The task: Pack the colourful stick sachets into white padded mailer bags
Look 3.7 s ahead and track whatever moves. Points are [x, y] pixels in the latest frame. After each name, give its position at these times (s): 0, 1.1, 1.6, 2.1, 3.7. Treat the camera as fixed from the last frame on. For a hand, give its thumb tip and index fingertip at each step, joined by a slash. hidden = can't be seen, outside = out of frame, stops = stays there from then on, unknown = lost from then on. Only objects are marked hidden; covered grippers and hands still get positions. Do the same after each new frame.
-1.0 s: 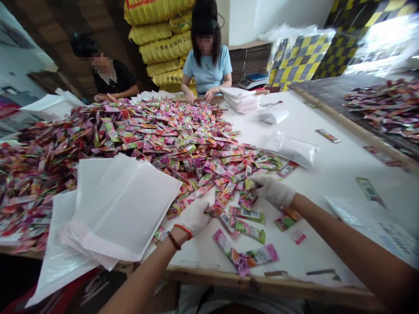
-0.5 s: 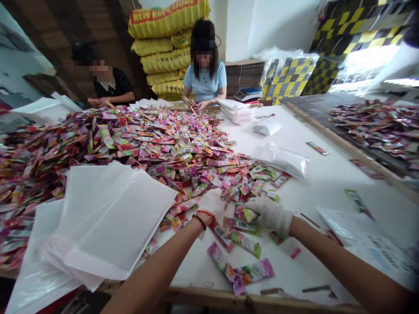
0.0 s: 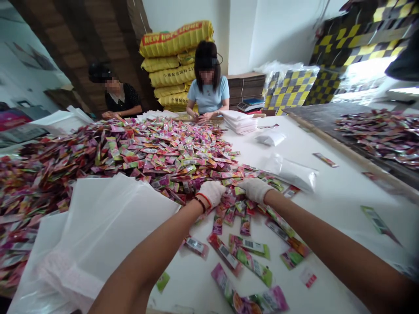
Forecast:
bunch of green and pink stick sachets: [240, 190] [283, 206] [249, 174] [249, 176] [263, 204]
bunch of pink and red stick sachets: hidden [227, 185] [236, 171] [229, 177] [216, 193]
left hand: [220, 196]/[223, 191] [229, 191]/[228, 186] [232, 175]/[232, 169] [230, 183]/[231, 177] [223, 204]/[223, 193]
right hand: [246, 191]/[241, 191] [279, 211]/[278, 212] [254, 179]/[250, 178] [251, 184]/[246, 178] [271, 209]/[265, 208]

